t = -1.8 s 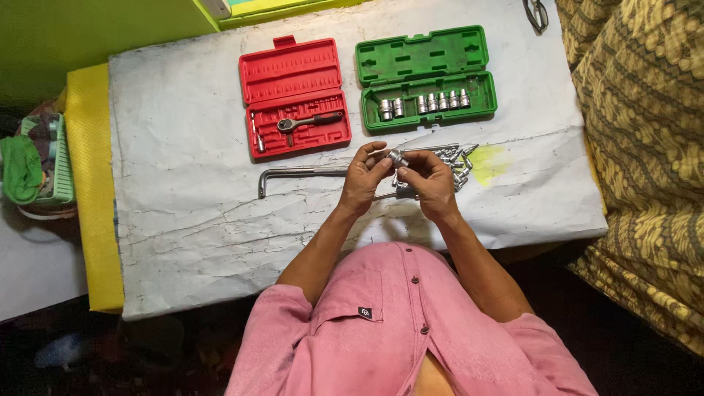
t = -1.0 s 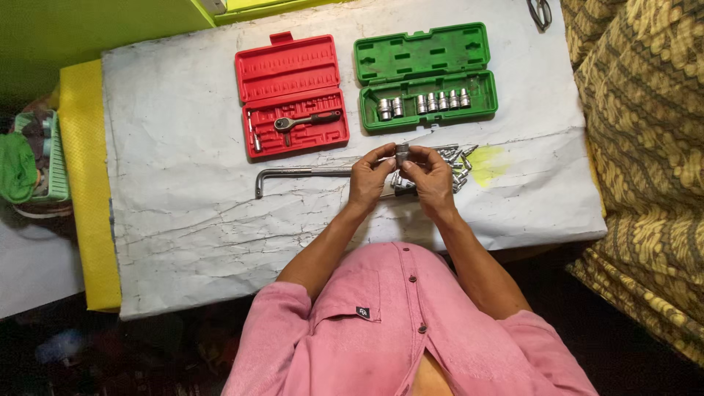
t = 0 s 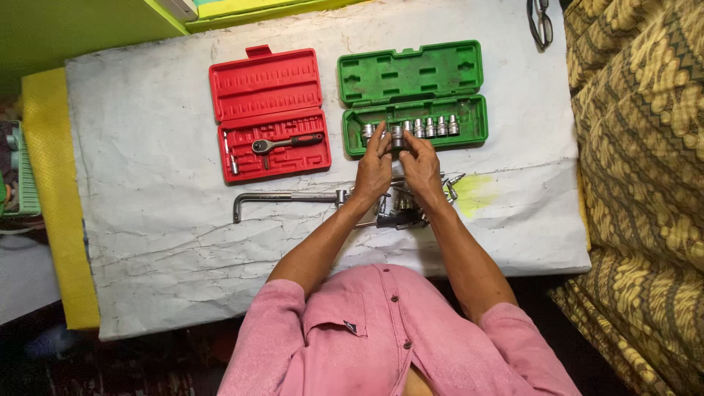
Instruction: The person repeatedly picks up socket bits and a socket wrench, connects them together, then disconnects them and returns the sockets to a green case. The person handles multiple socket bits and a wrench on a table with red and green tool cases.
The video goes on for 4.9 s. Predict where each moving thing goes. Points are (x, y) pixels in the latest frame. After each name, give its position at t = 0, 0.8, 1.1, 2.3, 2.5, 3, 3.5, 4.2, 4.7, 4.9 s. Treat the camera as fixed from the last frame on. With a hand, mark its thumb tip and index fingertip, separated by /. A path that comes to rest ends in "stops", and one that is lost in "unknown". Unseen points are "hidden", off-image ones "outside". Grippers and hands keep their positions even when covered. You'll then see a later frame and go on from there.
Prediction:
chrome socket: (397, 135) (396, 134) (382, 145) stops
L-shaped steel socket wrench: (292, 197) (292, 197) (292, 197) (280, 202) (279, 203) (289, 208) (287, 211) (306, 228) (325, 235) (322, 243)
left hand: (387, 156)/(381, 122) (386, 160)/(379, 121) (384, 159)/(379, 130) (270, 195)/(261, 187) (259, 200)/(243, 187) (254, 203)/(240, 189) (251, 204)/(236, 186) (271, 204)/(285, 202) (290, 202)/(304, 199) (302, 202)/(313, 199)
right hand: (404, 152)/(405, 132) (405, 154)/(404, 138) (403, 160)/(401, 145) (346, 199)/(353, 185) (342, 205)/(348, 183) (353, 193)/(343, 182) (345, 198)/(344, 190) (374, 198)/(374, 194) (350, 217)/(349, 204) (339, 224)/(341, 209)

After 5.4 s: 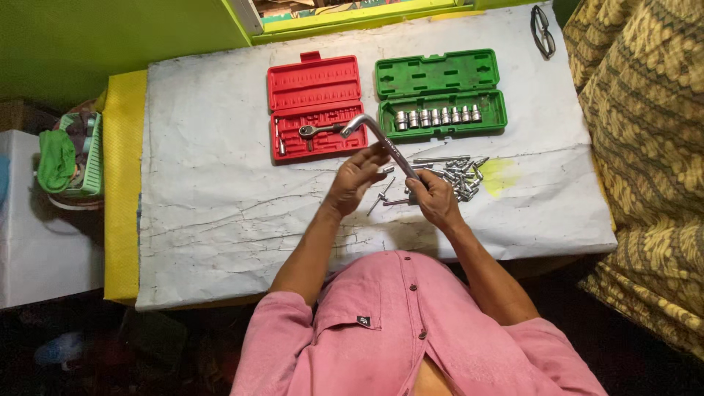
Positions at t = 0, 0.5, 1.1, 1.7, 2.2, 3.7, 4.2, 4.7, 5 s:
L-shaped steel socket wrench: (396, 154) (394, 159) (388, 161) (405, 168) (402, 175) (400, 168) (400, 155) (411, 157) (424, 155)
left hand: (376, 167)/(381, 146) (394, 156)/(392, 144) (365, 139)/(371, 129) (354, 137)/(376, 138) (348, 132)/(358, 143) (328, 134)/(340, 143) (328, 139)/(336, 132) (357, 153)/(371, 153) (368, 161)/(378, 153)
right hand: (409, 179)/(407, 180) (404, 185)/(407, 181) (402, 191)/(405, 185) (439, 173)/(437, 167) (434, 170)/(430, 164) (456, 145)/(458, 133) (472, 142)/(463, 142) (467, 148)/(466, 138) (490, 134)/(484, 133)

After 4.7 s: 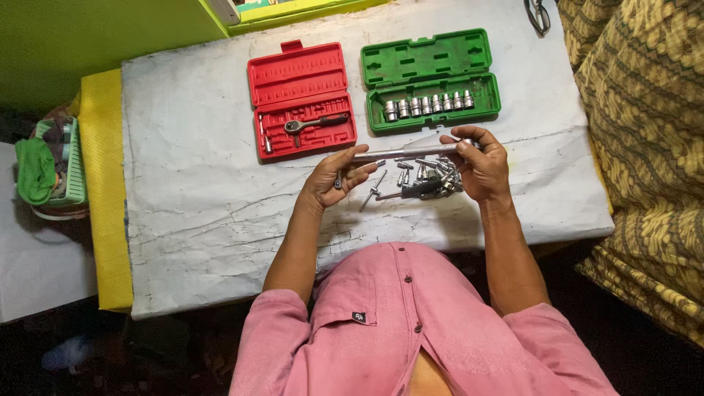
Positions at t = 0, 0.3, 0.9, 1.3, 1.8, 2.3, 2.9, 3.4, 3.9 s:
left hand: (349, 150)/(364, 149) (360, 158)/(370, 149) (362, 165)/(370, 153) (352, 163)/(360, 154) (359, 164)/(368, 156) (348, 165)/(355, 157) (341, 165)/(350, 157) (354, 162)/(354, 159) (365, 167)/(362, 159)
right hand: (462, 142)/(461, 131) (486, 126)/(480, 125) (408, 150)/(409, 145) (451, 132)/(438, 133) (400, 155)/(397, 161) (437, 144)/(470, 116) (468, 131)/(461, 123) (471, 141)/(467, 138) (481, 144)/(479, 141)

